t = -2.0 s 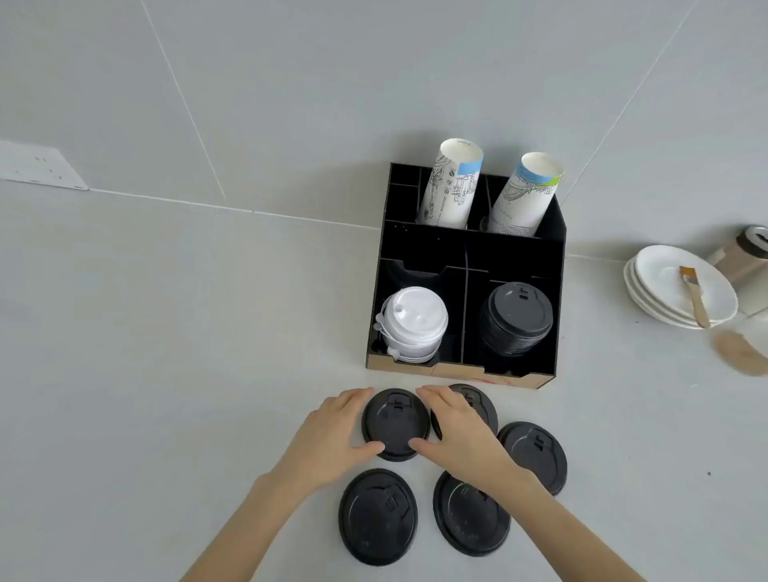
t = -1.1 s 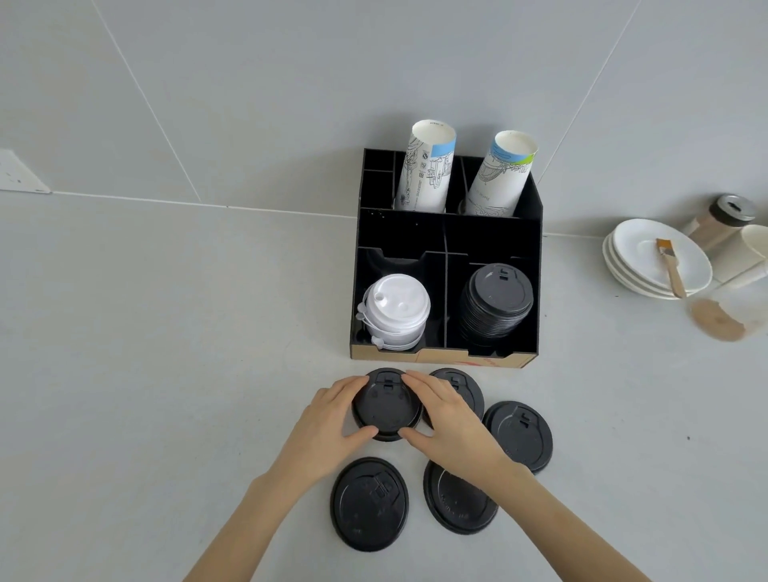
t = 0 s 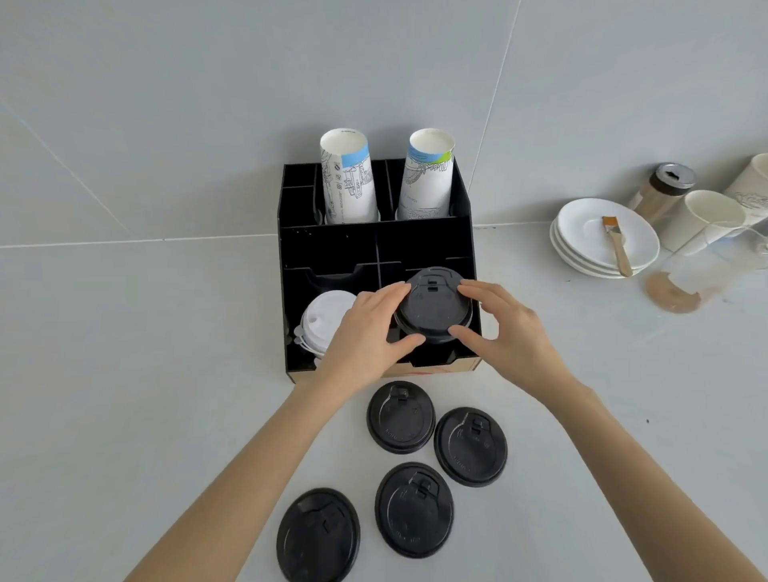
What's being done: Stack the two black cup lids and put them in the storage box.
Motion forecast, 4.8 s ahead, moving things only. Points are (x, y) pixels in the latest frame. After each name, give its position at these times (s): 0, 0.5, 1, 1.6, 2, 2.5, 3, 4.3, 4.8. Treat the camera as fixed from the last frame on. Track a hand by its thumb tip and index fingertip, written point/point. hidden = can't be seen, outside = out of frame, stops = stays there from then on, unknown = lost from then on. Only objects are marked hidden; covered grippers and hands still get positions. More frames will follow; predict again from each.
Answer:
black cup lids, nested pair: (401, 416) (401, 416) (401, 416) (401, 416) (401, 416) (401, 412) (424, 364) (440, 289) (440, 290)
left hand: (423, 331)/(410, 276) (432, 316)/(420, 264) (425, 317)/(416, 272) (384, 391)/(389, 364) (385, 430)/(374, 379) (389, 437)/(380, 382) (411, 389)/(400, 326) (430, 305)/(413, 262) (428, 302)/(413, 261)
right hand: (451, 325)/(456, 283) (456, 311)/(462, 273) (455, 314)/(463, 274) (438, 402)/(437, 365) (422, 434)/(425, 383) (423, 433)/(424, 386) (447, 391)/(451, 336) (458, 314)/(463, 274) (450, 315)/(460, 272)

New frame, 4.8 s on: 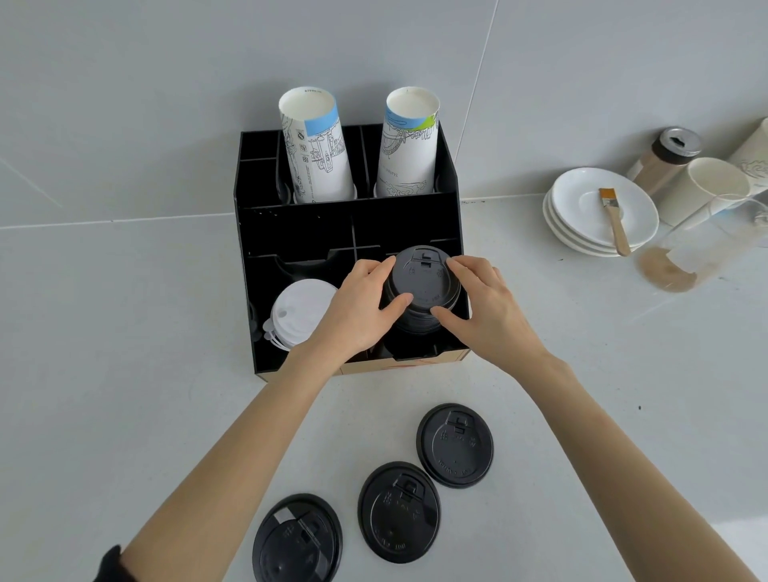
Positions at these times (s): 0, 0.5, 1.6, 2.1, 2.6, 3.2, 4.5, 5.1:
black cup lids, nested pair: (455, 445) (455, 445) (455, 445) (455, 445) (455, 445) (455, 441) (430, 276) (424, 275)
left hand: (410, 292)/(393, 246) (413, 297)/(393, 249) (413, 302)/(394, 250) (403, 340)/(391, 289) (439, 451)/(430, 392) (445, 467)/(439, 399) (413, 300)/(401, 253) (409, 299)/(397, 252)
right hand: (435, 306)/(447, 257) (436, 306)/(447, 258) (433, 310)/(445, 258) (463, 360)/(473, 304) (474, 462)/(483, 401) (470, 473)/(476, 411) (444, 302)/(452, 251) (438, 302)/(447, 250)

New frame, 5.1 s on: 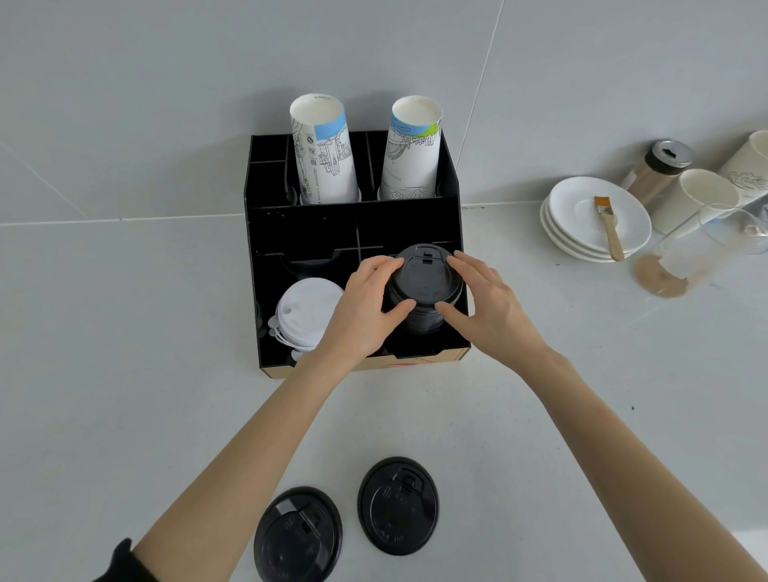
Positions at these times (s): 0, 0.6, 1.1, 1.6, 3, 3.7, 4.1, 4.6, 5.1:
black cup lids, nested pair: (398, 505) (398, 505) (398, 505) (398, 502) (431, 310) (428, 272) (425, 270) (425, 273) (427, 266)
left hand: (411, 297)/(400, 252) (381, 373)/(370, 324) (382, 492)/(377, 430) (384, 507)/(380, 451) (419, 337)/(398, 275) (417, 297)/(397, 250) (415, 294)/(396, 247) (406, 298)/(386, 250) (333, 382)/(322, 334)
right hand: (438, 300)/(448, 251) (446, 366)/(459, 304) (422, 494)/(433, 424) (408, 538)/(419, 462) (455, 338)/(459, 280) (445, 298)/(451, 248) (440, 296)/(447, 249) (437, 305)/(444, 252) (383, 395)/(385, 347)

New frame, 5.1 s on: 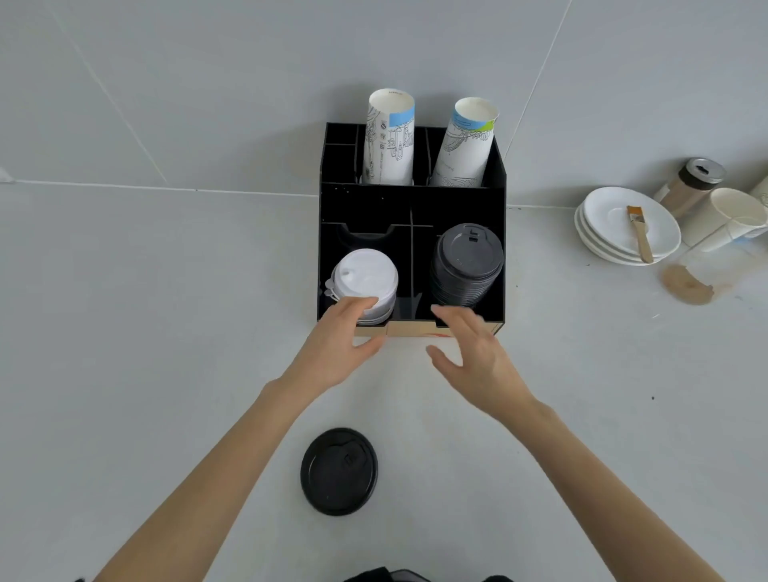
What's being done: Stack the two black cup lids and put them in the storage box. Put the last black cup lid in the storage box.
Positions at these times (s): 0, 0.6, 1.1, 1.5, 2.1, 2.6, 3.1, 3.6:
single black cup lid: (338, 470) (338, 470) (339, 462) (354, 422) (429, 341) (462, 276) (472, 246) (472, 250)
left hand: (385, 332)/(377, 292) (332, 455)/(324, 406) (324, 449)/(322, 411) (336, 417)/(329, 382) (421, 361)/(407, 302) (454, 300)/(438, 239) (462, 267)/(444, 217) (465, 268)/(447, 226)
right hand: (428, 347)/(433, 307) (359, 485)/(359, 419) (356, 479)/(354, 421) (384, 426)/(379, 391) (462, 331)/(456, 308) (489, 263)/(487, 243) (499, 237)/(494, 222) (499, 240)/(494, 230)

